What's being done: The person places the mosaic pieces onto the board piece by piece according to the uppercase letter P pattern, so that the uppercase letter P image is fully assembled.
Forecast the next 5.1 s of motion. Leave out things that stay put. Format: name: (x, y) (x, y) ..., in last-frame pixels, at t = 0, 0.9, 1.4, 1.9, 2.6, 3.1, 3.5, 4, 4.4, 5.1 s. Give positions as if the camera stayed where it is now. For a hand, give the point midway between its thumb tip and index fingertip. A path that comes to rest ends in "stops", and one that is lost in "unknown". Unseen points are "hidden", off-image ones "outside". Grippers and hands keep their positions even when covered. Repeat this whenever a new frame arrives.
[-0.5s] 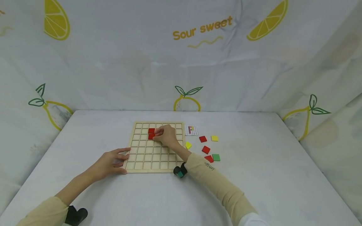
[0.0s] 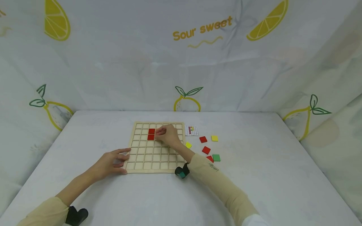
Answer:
red square tile: (210, 159) (210, 159) (210, 159) (210, 159) (207, 180) (206, 179) (206, 171) (197, 161) (188, 151) (172, 145)
right hand: (159, 136) (198, 131) (216, 141) (208, 150) (209, 174) (211, 181) (210, 172) (203, 162) (194, 152) (177, 146)

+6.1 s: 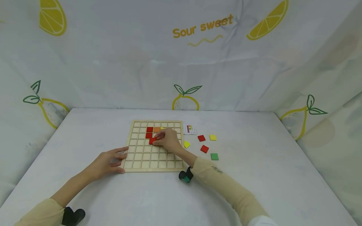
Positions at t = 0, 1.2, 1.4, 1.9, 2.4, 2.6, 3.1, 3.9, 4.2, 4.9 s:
red square tile: (204, 149) (204, 149) (204, 149) (204, 149) (203, 150) (198, 155) (193, 170) (194, 170) (193, 166) (184, 153)
right hand: (157, 141) (159, 141) (167, 139) (201, 139) (204, 142) (198, 146) (192, 162) (200, 171) (199, 167) (190, 154)

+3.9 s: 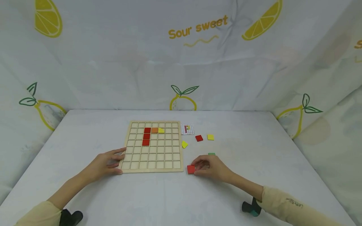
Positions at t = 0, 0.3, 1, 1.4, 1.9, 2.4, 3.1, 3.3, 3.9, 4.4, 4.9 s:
red square tile: (191, 169) (191, 166) (181, 154) (173, 149) (162, 147) (153, 149) (148, 149) (146, 149) stops
right hand: (197, 171) (197, 166) (187, 154) (179, 150) (168, 148) (158, 149) (153, 149) (152, 149) (151, 150) (164, 148) (197, 139)

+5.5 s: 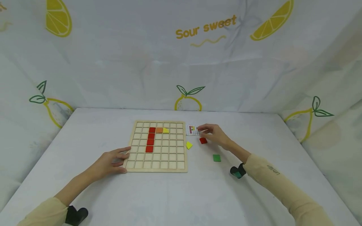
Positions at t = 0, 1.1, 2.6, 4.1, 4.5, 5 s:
red square tile: (203, 141) (191, 162) (200, 159) (172, 154) (161, 153) (153, 155)
right hand: (203, 133) (196, 153) (205, 158) (177, 155) (167, 153) (158, 156)

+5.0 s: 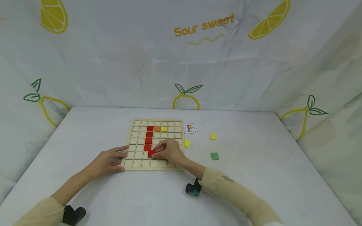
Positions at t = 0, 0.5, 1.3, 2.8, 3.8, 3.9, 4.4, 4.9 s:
green square tile: (214, 156) (214, 156) (214, 156) hidden (214, 154) (214, 153) (213, 146) (205, 142)
right hand: (156, 154) (154, 156) (155, 155) (192, 147) (221, 156) (221, 155) (220, 148) (211, 144)

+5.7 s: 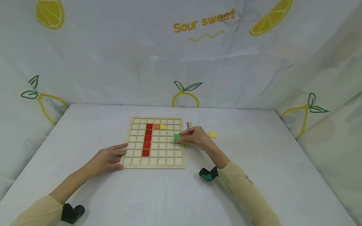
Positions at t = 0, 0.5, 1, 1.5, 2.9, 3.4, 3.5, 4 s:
green square tile: (177, 137) (163, 138) (160, 138) (157, 138) stops
right hand: (183, 138) (169, 139) (166, 139) (163, 139) (162, 139) (176, 132) (180, 132) (206, 128)

